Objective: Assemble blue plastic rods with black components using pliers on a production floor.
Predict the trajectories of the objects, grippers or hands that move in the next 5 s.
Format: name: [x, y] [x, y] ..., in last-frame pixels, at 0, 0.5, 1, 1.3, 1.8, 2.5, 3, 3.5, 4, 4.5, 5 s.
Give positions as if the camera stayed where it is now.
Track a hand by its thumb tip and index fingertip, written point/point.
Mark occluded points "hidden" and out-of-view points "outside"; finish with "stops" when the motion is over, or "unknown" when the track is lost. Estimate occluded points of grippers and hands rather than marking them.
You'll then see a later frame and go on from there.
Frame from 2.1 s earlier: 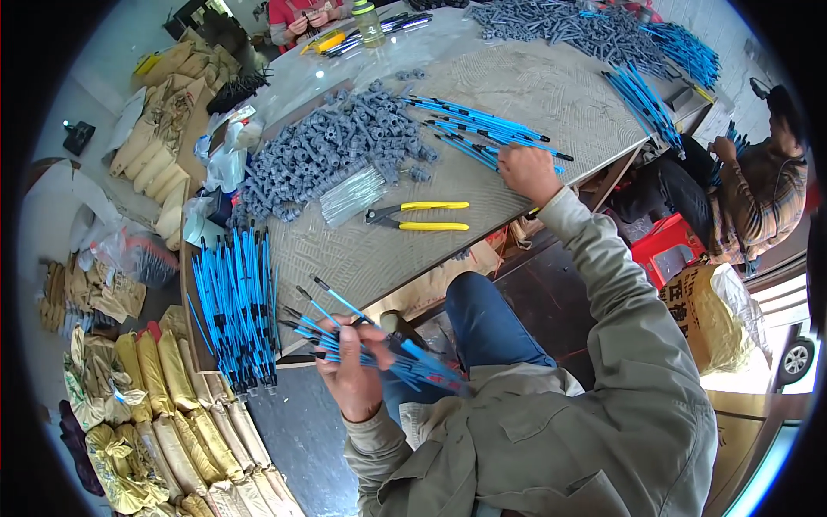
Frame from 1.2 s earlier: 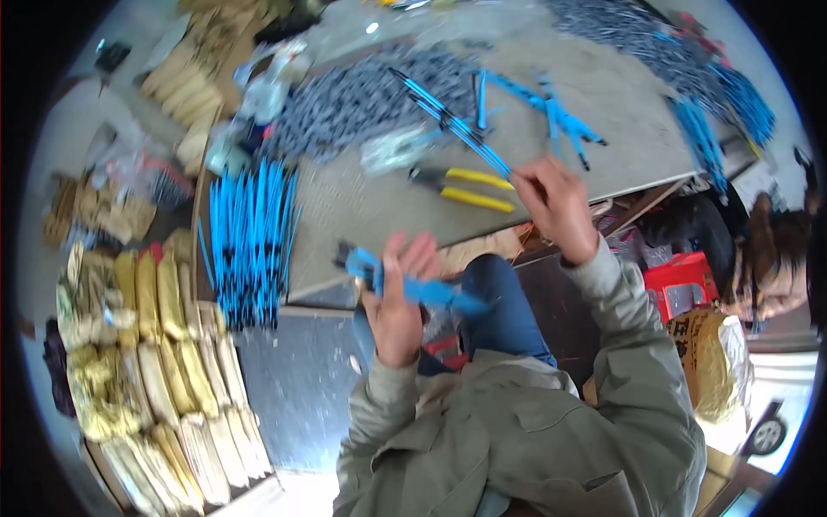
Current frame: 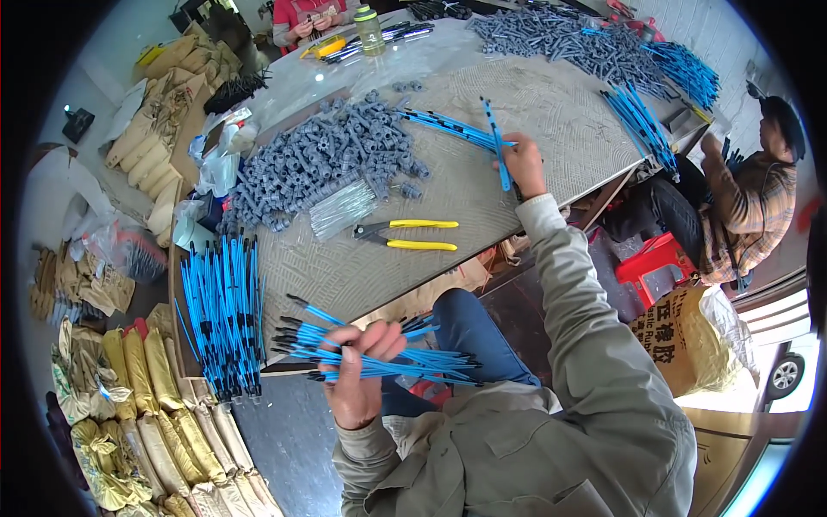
bundle of blue rods with black joints: [375, 357] [344, 331] [346, 341] [348, 343] [357, 384] [373, 344] [373, 334] [360, 345] [351, 339] [365, 338] [368, 332]
blue folding rod with black joints: [498, 145] [379, 317] [347, 336] [356, 333] hidden hidden hidden hidden hidden hidden hidden
blue folding rod with black joints: [463, 132] [463, 132] [463, 132] [463, 132] [448, 129] [481, 133] [505, 64] [468, 126] [471, 223] [481, 129] [559, 144]
blue folding rod with black joints: [450, 123] [450, 123] [450, 123] [450, 123] [438, 121] [474, 147] [470, 119] [402, 159] [446, 153] stops
left hand: [339, 351]/[346, 329] [321, 309]/[329, 287] [352, 318]/[335, 308] [341, 328]/[327, 318] [343, 414]/[333, 392] [373, 331]/[371, 305] [366, 318]/[370, 293] [351, 329]/[356, 304] [342, 324]/[350, 304] [353, 329]/[357, 310] [359, 317]/[360, 299]
right hand: [499, 145]/[506, 137] [465, 312]/[445, 310] [414, 360]/[415, 350] [407, 359]/[413, 348] [473, 127]/[479, 120] [485, 145]/[489, 136] [504, 86]/[500, 87] [463, 139]/[449, 133] [491, 201]/[471, 196] [511, 117]/[503, 108] [566, 173]/[552, 151]

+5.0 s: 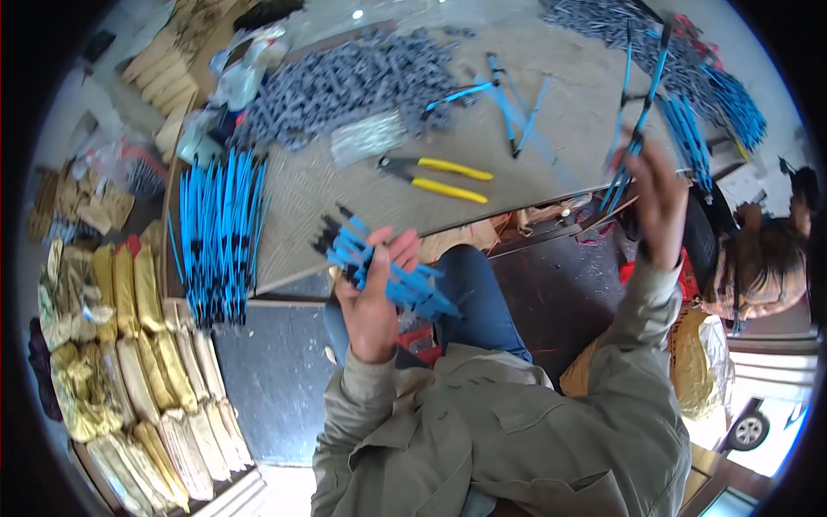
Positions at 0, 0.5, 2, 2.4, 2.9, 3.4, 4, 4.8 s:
bundle of blue rods with black joints: [385, 269] [352, 294] [400, 278] [401, 282] [365, 317] [394, 276] [333, 284] [335, 300]
blue folding rod with black joints: [637, 129] [482, 211] hidden hidden hidden hidden hidden hidden
blue folding rod with black joints: [504, 106] [504, 106] [504, 106] [504, 106] [502, 98] [568, 77] [424, 224] hidden
left hand: [380, 250]/[383, 230] [330, 267]/[340, 248] [425, 295]/[422, 273] [425, 291]/[419, 264] [404, 330]/[405, 303] [423, 300]/[419, 279] [323, 261]/[320, 234] [367, 336]/[372, 296]
right hand: [634, 160]/[626, 134] [505, 253]/[499, 224] [395, 287]/[395, 272] [405, 278]/[398, 266] [502, 91]/[509, 91] [582, 86]/[577, 92] [468, 279]/[463, 279] [401, 272]/[342, 285]

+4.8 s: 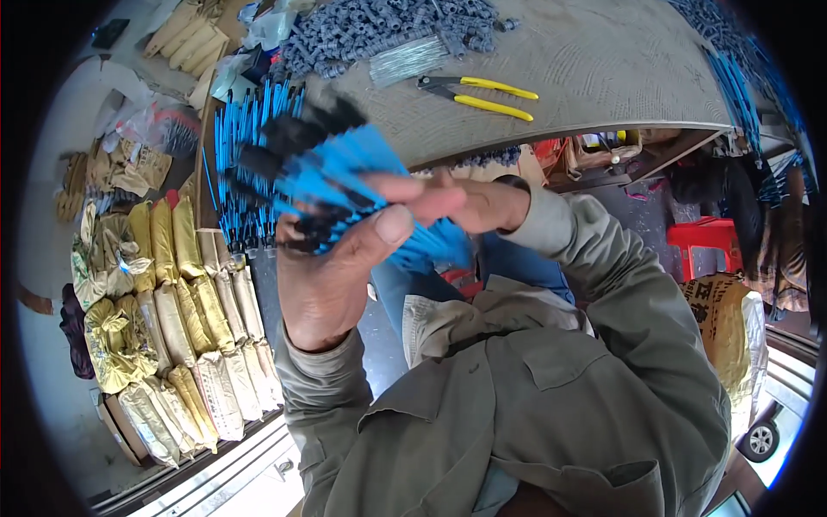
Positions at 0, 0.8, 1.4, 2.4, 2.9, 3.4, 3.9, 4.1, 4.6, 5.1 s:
bundle of blue rods with black joints: [362, 191] [338, 338] [400, 173] [392, 154] [393, 157] stops
thin silver wire: hidden hidden hidden [395, 134] [388, 134] [384, 138] [377, 132] [375, 134] stops
left hand: [391, 215]/[399, 174] [302, 269]/[400, 234] [431, 195]/[434, 175] [408, 166]/[413, 144] [405, 174]/[407, 151] [402, 174]/[399, 154] [395, 177]/[391, 158] [399, 179]/[393, 160] [402, 175]/[398, 159] [396, 186]/[390, 158]
right hand: [436, 168]/[374, 189] [494, 285]/[405, 239] [414, 47]/[410, 51] [444, 130]/[414, 118] [438, 137]/[405, 119] [423, 141]/[403, 124] [435, 139]/[393, 116] [437, 142]/[390, 120] [423, 145]/[395, 130] [417, 143]/[392, 123]

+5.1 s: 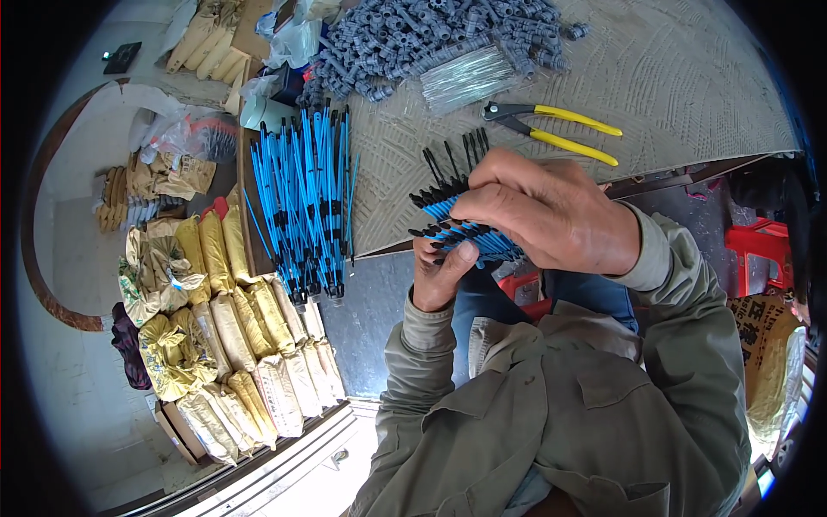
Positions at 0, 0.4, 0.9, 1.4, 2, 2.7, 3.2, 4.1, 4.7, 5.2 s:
bundle of blue rods with black joints: [460, 222] [458, 221] [461, 214] [460, 216] [474, 212] [463, 210] stops
thin silver wire: [447, 222] [439, 225] [432, 229] [433, 234] [474, 215] [440, 211] stops
thin silver wire: hidden hidden hidden hidden hidden [463, 141] [482, 155] [475, 160] [470, 164] [468, 168]
left hand: [468, 253]/[457, 215] [469, 251]/[468, 216] [493, 256]/[487, 220] [496, 262]/[488, 221] [509, 241]/[509, 215] [497, 234]/[499, 216] [495, 232]/[496, 210] [498, 235]/[498, 212] [500, 237]/[502, 216] [498, 238]/[496, 210]
right hand: [493, 220]/[466, 206] [499, 223]/[471, 209] [500, 234]/[466, 210] [504, 238]/[464, 216] [461, 67]/[456, 65] [501, 126]/[483, 122] [554, 159]/[494, 145] [546, 163]/[493, 150] [537, 172]/[491, 153] [521, 177]/[484, 163]

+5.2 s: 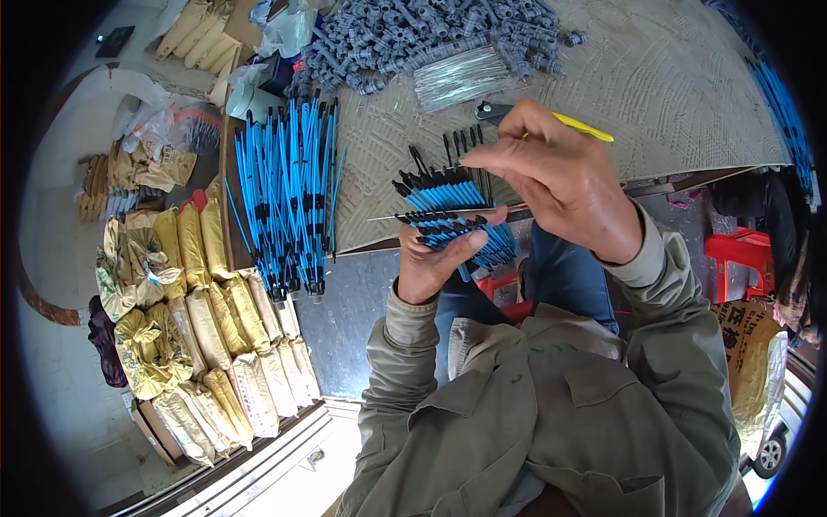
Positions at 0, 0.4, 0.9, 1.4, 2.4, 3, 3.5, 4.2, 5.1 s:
bundle of blue rods with black joints: [450, 207] [446, 212] [450, 212] [444, 216] [446, 218] [446, 219] [448, 223] [445, 240] [444, 239]
thin silver wire: [430, 213] [427, 222] [428, 227] [431, 233] [431, 232] [431, 234] [430, 242] [425, 256] [426, 258]
thin silver wire: [460, 167] [456, 174] [452, 182] [434, 194] hidden hidden hidden hidden hidden
left hand: [485, 238]/[484, 211] [482, 244]/[475, 208] [486, 246]/[479, 204] [484, 250]/[489, 222] [488, 250]/[489, 225] [483, 250]/[477, 224] [485, 251]/[477, 231] [472, 275]/[472, 235] [467, 281]/[464, 243]
right hand: [512, 178]/[477, 162] [515, 182]/[480, 165] [487, 178]/[473, 151] [453, 209]/[438, 190] [445, 194]/[442, 175] [437, 190]/[430, 178] [435, 195]/[437, 183] [432, 231]/[423, 215] [427, 242]/[422, 227]

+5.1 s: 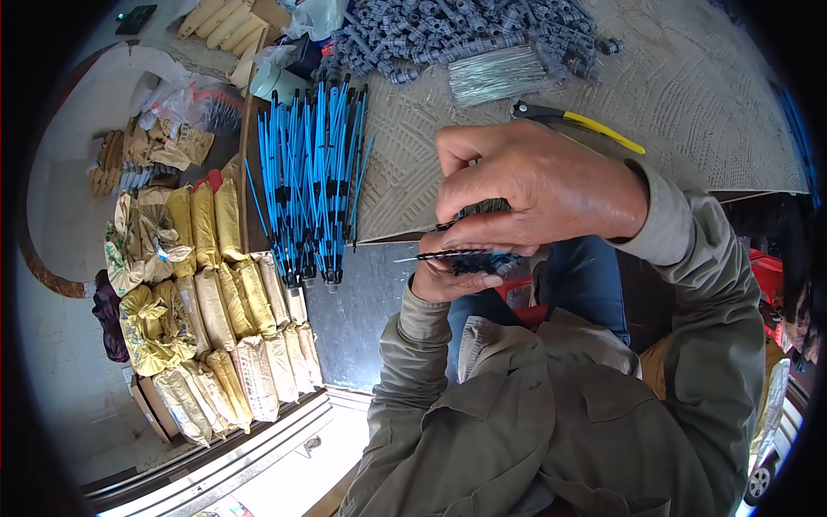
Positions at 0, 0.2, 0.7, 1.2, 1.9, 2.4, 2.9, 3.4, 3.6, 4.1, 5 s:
bundle of blue rods with black joints: [478, 235] [478, 241] [486, 208] [492, 227] [496, 233] [503, 247] [501, 249] [508, 243] [508, 243] [511, 245] hidden
thin silver wire: [455, 253] [478, 259] [490, 235] [495, 268] [511, 264] [495, 241] [506, 256] [517, 289] [520, 292] [520, 294] hidden
thin silver wire: hidden hidden [470, 192] [500, 227] [502, 232] [489, 226] [500, 238] [519, 271] [522, 273] [523, 278] hidden
thin silver wire: hidden hidden hidden hidden hidden hidden hidden hidden [486, 59] [520, 134] [505, 136]
left hand: [495, 281]/[496, 241] [505, 277]/[507, 244] [514, 258]/[525, 230] [511, 282]/[529, 257] [509, 298]/[530, 245] [464, 320]/[470, 255] [467, 270]/[486, 197] [469, 238]/[515, 194] [468, 239]/[514, 189] [473, 244]/[517, 190] unknown
right hand: [463, 236]/[460, 221] [463, 224]/[469, 210] [554, 192]/[533, 166] [505, 226]/[466, 187] [499, 219]/[466, 183] [492, 214]/[461, 178] [486, 185]/[456, 144] [502, 65]/[512, 63] [503, 60]/[510, 58] [545, 140]/[531, 134] [544, 138]/[525, 133]

